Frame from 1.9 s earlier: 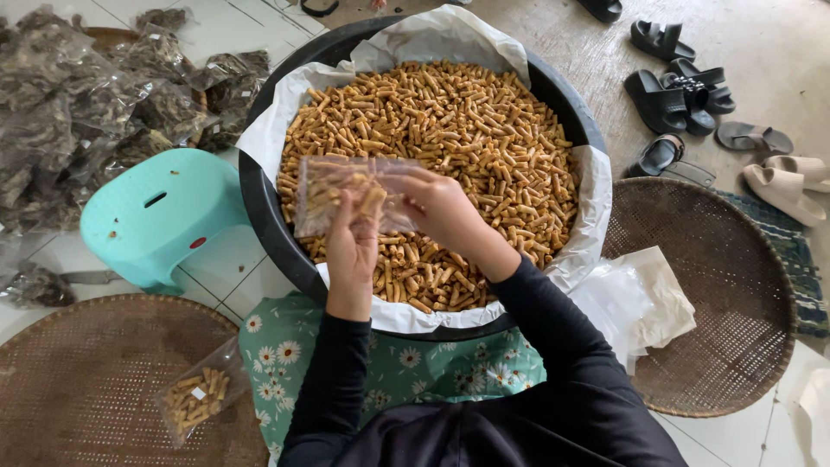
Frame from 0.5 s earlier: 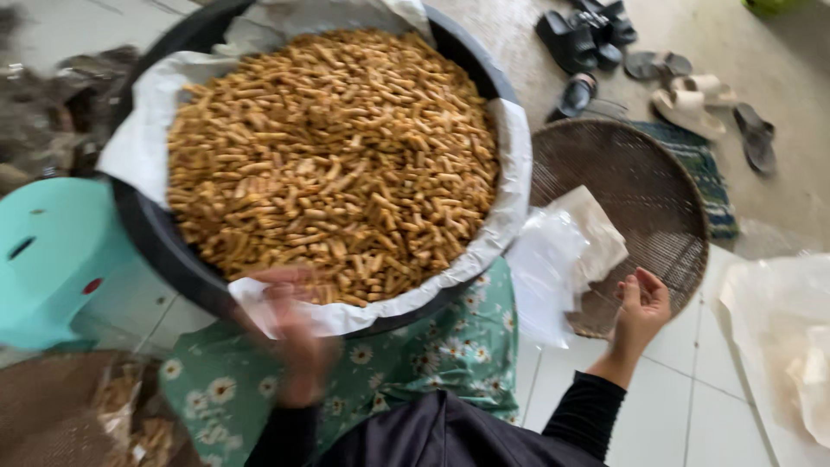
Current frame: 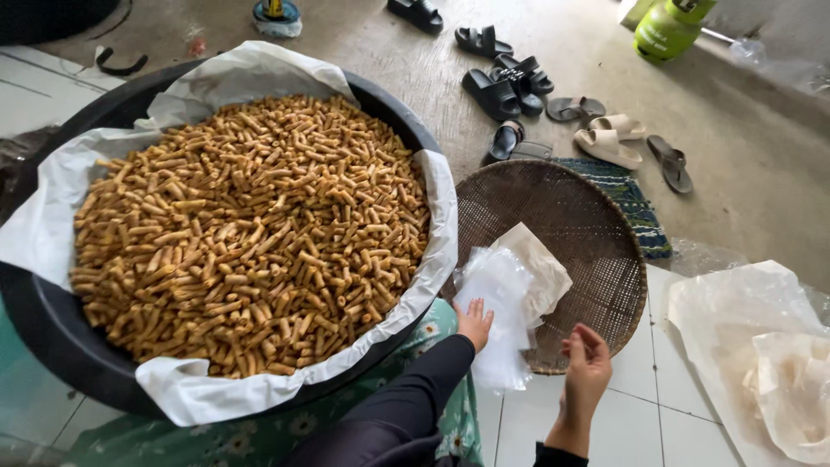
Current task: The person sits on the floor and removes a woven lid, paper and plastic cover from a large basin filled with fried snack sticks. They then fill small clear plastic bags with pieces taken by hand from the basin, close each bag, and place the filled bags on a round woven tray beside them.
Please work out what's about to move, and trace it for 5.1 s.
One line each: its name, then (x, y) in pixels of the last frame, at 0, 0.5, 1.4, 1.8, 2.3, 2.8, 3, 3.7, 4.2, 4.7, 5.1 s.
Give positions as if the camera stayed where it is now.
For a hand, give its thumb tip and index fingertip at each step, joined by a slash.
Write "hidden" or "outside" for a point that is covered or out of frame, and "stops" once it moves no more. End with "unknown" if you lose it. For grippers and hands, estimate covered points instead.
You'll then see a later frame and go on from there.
clear plastic snack bag: hidden (496, 315) (258, 281) (269, 237) (347, 248) (202, 329) (132, 332) (231, 286) (223, 239) (212, 203) (208, 225)
handful of fried snack sticks: hidden hidden hidden hidden hidden hidden hidden (345, 285) (276, 193) (206, 181) (206, 227)
left hand: (487, 326)/(495, 302) (493, 320)/(494, 317) (308, 275)/(287, 276) (314, 292)/(280, 244) (351, 362)/(319, 297) (212, 360)/(197, 279) (71, 331)/(98, 281) (139, 304)/(191, 280) (125, 273)/(190, 237) (153, 235)/(204, 209) (121, 248)/(177, 208)
right hand: (575, 335)/(577, 326) (547, 326)/(549, 318) (329, 325)/(308, 305) (335, 319)/(327, 293) (340, 312)/(360, 253) (256, 387)/(220, 367) (298, 363)/(262, 315) (350, 319)/(330, 286) (299, 220)/(270, 206) (192, 168)/(183, 153) (266, 222)/(256, 174)

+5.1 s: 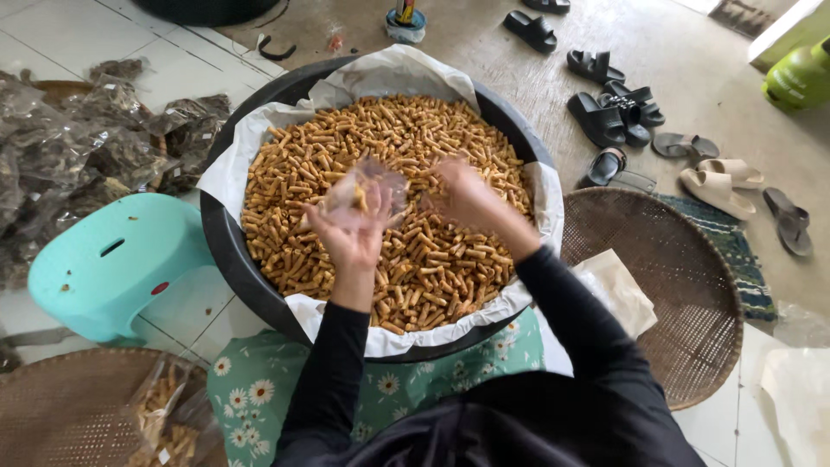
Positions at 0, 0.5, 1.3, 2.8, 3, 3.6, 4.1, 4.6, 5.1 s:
clear plastic snack bag: (363, 197) (374, 220) (381, 207) (375, 215) (376, 224) (58, 406) (137, 454) hidden hidden
handful of fried snack sticks: (362, 198) (351, 220) (362, 220) (362, 224) (369, 228) (66, 410) hidden hidden hidden
left hand: (304, 203)/(341, 179) (319, 211)/(334, 201) (336, 214)/(344, 208) (331, 221)/(337, 204) (344, 224)/(351, 209) (76, 391)/(62, 387) (136, 425)/(117, 428) (565, 387)/(576, 371) (563, 386)/(559, 386)
right hand: (418, 202)/(417, 162) (432, 299)/(420, 282) (435, 205)/(420, 188) (447, 211)/(443, 198) (402, 193)/(402, 181) (549, 245)/(549, 239) (576, 273)/(576, 266) (673, 322)/(682, 314) (654, 319)/(657, 312)

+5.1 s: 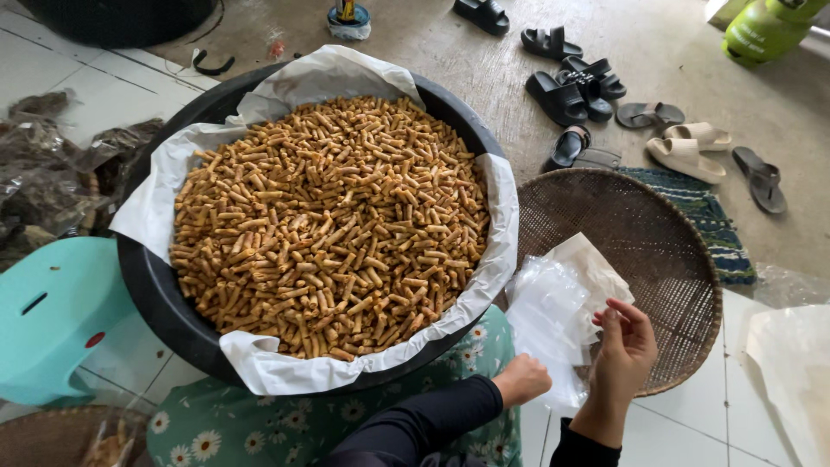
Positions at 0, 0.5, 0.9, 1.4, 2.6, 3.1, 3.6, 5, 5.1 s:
clear plastic snack bag: (547, 340) (525, 241) (477, 299) (343, 277) (225, 272) (254, 283) (204, 301) (307, 253) (307, 246)
handful of fried snack sticks: hidden hidden hidden hidden hidden hidden hidden (385, 230) (367, 196)
left hand: (538, 384)/(534, 385) (492, 279)/(490, 280) (446, 330)/(461, 318) (312, 277)/(305, 268) (160, 362)/(143, 285) (239, 322)/(247, 232) (119, 302)/(130, 257) (235, 286)/(281, 250) (234, 282)/(283, 244)
right hand: (613, 311)/(615, 303) (642, 318)/(646, 317) (498, 246)/(472, 237) (409, 224)/(430, 197) (304, 343)/(272, 319) (305, 342)/(264, 317) (353, 308)/(325, 290) (392, 242)/(378, 242) (373, 217)/(351, 207)

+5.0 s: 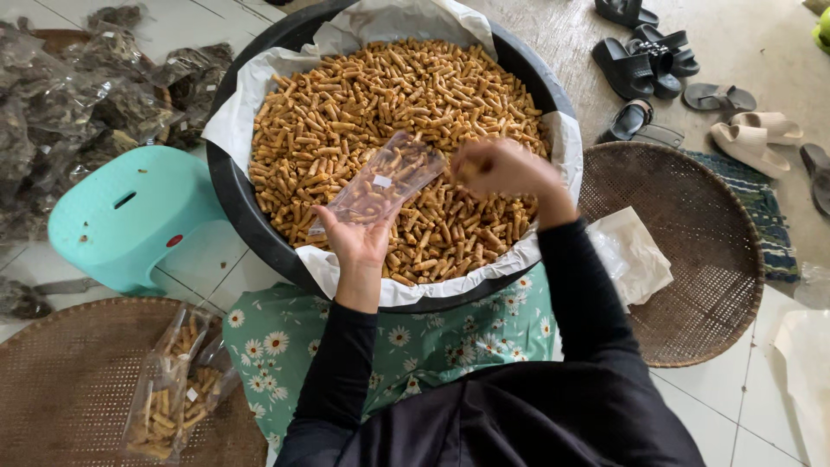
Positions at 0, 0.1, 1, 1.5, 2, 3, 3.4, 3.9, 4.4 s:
clear plastic snack bag: (380, 185) (381, 178) (354, 165) (359, 190) (368, 174) (369, 146) (342, 158) (344, 152) (353, 155)
handful of fried snack sticks: (467, 169) (470, 126) (354, 175) (336, 183) (340, 177) (356, 167) (316, 157) (322, 163) (332, 168)
left hand: (314, 206)/(355, 180) (314, 203)/(357, 174) (294, 183)/(334, 153) (290, 182)/(325, 153) (304, 180)/(323, 165) (324, 180)/(338, 161) (307, 170)/(312, 156) (313, 173)/(328, 158) (314, 179)/(325, 171)
right hand: (471, 181)/(458, 179) (472, 148)/(453, 135) (409, 104)/(406, 82) (367, 260)/(345, 204) (400, 223)/(381, 209) (399, 104)/(396, 88) (412, 215)/(403, 187) (418, 258)/(401, 243) (406, 127)/(399, 113)

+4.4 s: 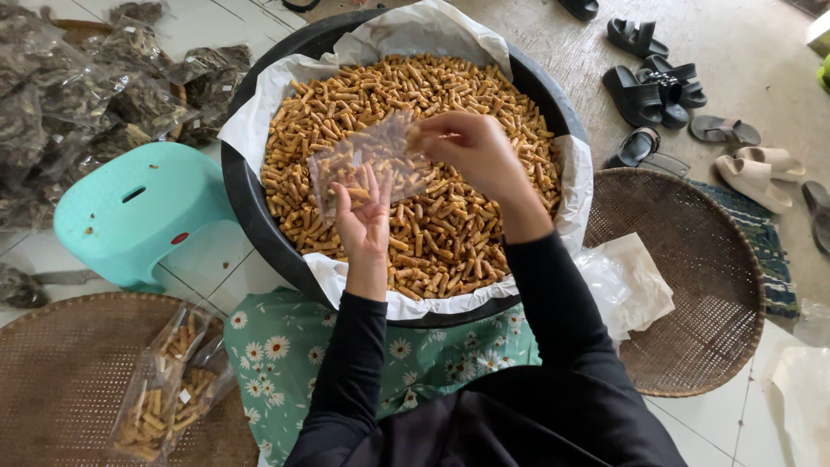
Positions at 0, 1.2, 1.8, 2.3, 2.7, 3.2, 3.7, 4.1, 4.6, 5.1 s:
clear plastic snack bag: (370, 166) (171, 372) hidden hidden hidden hidden hidden hidden hidden hidden
clear plastic snack bag: hidden hidden hidden (593, 324) (607, 301) (524, 114) (401, 110) (378, 117) (370, 101) (469, 96)
left hand: (329, 188)/(340, 179) (134, 338)/(97, 355) (589, 388)/(584, 384) (586, 377)/(581, 376) (581, 280)/(578, 279) (498, 191)/(507, 145) (395, 121)/(392, 120) (366, 124)/(361, 102) (367, 115)/(355, 97) (446, 158)/(447, 123)
right hand: (428, 144)/(422, 129) (582, 276)/(591, 262) (690, 375)/(706, 369) (654, 344)/(670, 337) (724, 365)/(753, 375) (567, 115)/(585, 101) (447, 140)/(442, 138) (401, 163)/(407, 127) (402, 172)/(383, 149) (454, 120)/(476, 83)

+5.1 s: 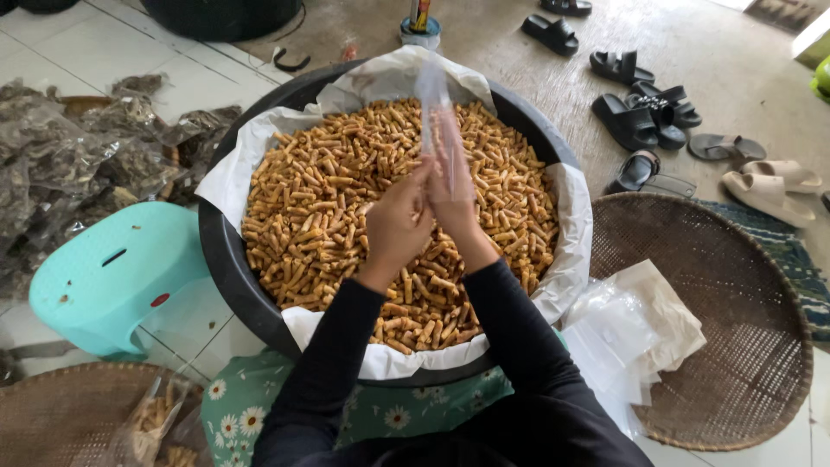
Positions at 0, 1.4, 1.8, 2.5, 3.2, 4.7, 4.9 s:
clear plastic snack bag: (441, 130) (379, 174) (359, 166) (359, 170) (349, 161) (360, 187) (341, 173)
handful of fried snack sticks: hidden hidden (482, 214) (374, 123) (340, 191) (355, 189) (335, 178)
left hand: (425, 194)/(421, 158) (302, 174)/(361, 160) (285, 182)/(344, 152) (296, 178)/(353, 150) (286, 187)/(327, 168) (314, 179)/(331, 162) (310, 174)/(319, 157)
right hand: (428, 155)/(447, 116) (475, 234)/(486, 201) (479, 224)/(477, 204) (379, 148)/(356, 123) (424, 212)/(432, 180) (412, 81)/(391, 48) (447, 203)/(439, 178)

